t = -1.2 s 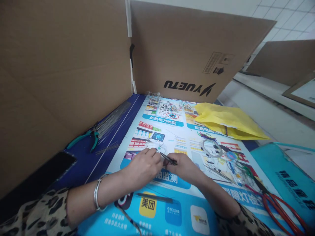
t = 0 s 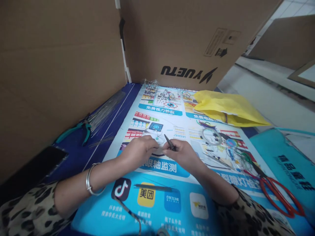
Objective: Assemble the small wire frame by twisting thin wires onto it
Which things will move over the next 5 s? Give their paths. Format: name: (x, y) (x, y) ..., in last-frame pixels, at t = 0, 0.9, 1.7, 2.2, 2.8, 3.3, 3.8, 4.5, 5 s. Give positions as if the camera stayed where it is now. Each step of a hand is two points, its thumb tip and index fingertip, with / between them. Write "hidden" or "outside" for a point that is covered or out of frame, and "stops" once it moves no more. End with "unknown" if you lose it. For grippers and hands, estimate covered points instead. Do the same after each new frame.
small pliers with yellow handles: (171, 146) (176, 143) (188, 133) (179, 143) (170, 150) (169, 149) (169, 150) (170, 151) (171, 156)
left hand: (154, 146)/(157, 151) (162, 147)/(158, 148) (159, 142)/(154, 145) (155, 137)/(152, 142) (156, 138)/(151, 140) (156, 140)/(151, 143) (157, 140)/(151, 143) (160, 142)/(162, 135) (161, 146)/(167, 148)
right hand: (164, 151)/(164, 151) (165, 144)/(166, 143) (180, 131)/(175, 132) (170, 145)/(168, 143) (171, 147)/(175, 150) (170, 147)/(175, 150) (172, 146)/(176, 151) (166, 155)/(171, 155) (168, 160)/(175, 160)

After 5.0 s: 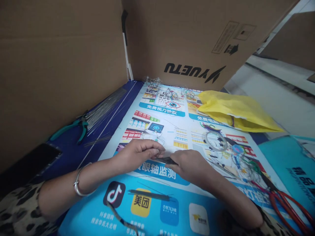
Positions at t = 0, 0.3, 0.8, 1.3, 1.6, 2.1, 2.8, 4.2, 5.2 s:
small pliers with yellow handles: (170, 161) (169, 158) (163, 161) (161, 161) (161, 160) (161, 161) (164, 169) (169, 153) (167, 130)
small wire frame with green bead: (161, 151) (158, 147) (156, 144) (156, 144) (156, 144) (156, 144) (156, 145) (161, 145) (156, 137)
left hand: (160, 151)/(166, 153) (157, 144)/(159, 146) (155, 143)/(152, 148) (156, 146)/(153, 151) (155, 145)/(153, 150) (155, 146)/(152, 150) (154, 163)/(159, 164) (159, 147)/(160, 151) (149, 128)/(148, 126)
right hand: (167, 165)/(175, 165) (166, 161)/(172, 161) (164, 156)/(170, 161) (164, 155)/(167, 158) (166, 154)/(167, 155) (165, 154)/(168, 156) (164, 170)/(168, 173) (168, 155)/(172, 158) (166, 131)/(169, 132)

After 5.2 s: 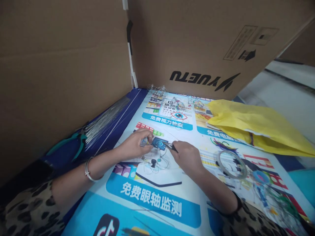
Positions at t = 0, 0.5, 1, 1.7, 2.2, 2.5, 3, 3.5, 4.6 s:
small pliers with yellow handles: (172, 147) (170, 148) (168, 149) (164, 147) (164, 147) (164, 148) (165, 148) (165, 145) (181, 136)
right hand: (170, 148)/(173, 149) (171, 148)/(173, 148) (171, 148)/(172, 149) (168, 145)/(169, 147) (169, 144)/(170, 148) (169, 144)/(170, 148) (169, 146)/(170, 149) (170, 147)/(170, 147) (174, 138)/(172, 139)

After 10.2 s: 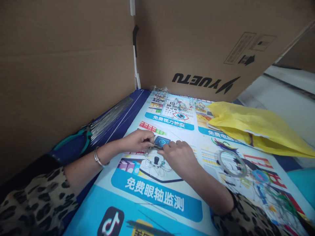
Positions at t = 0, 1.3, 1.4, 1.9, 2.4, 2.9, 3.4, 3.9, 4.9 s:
small pliers with yellow handles: (160, 147) (160, 148) (160, 148) (160, 148) (159, 147) (160, 148) (160, 148) (171, 149) (175, 154)
right hand: (160, 152)/(168, 152) (160, 150)/(168, 152) (160, 151)/(168, 153) (162, 152)/(169, 153) (160, 152)/(168, 152) (160, 152)/(168, 152) (160, 152)/(168, 153) (170, 151)/(178, 153) (173, 156)/(181, 158)

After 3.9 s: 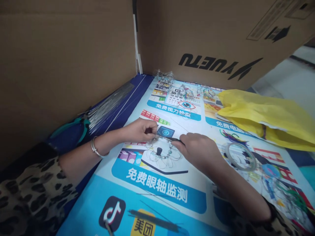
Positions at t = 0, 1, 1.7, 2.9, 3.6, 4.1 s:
small pliers with yellow handles: (176, 140) (179, 145) (179, 144) (177, 143) (178, 143) (180, 146)
small wire frame with green bead: (162, 148) (163, 149) (164, 150) (168, 153) stops
left hand: (153, 137)/(153, 137) (161, 134)/(155, 137) (161, 131)/(156, 135) (164, 140)/(161, 143) (162, 143)/(158, 146) (162, 147)/(162, 151)
right hand: (174, 142)/(183, 144) (177, 148)/(186, 149) (176, 146)/(185, 148) (173, 145)/(183, 146) (175, 147)/(185, 146) (179, 149)/(189, 150)

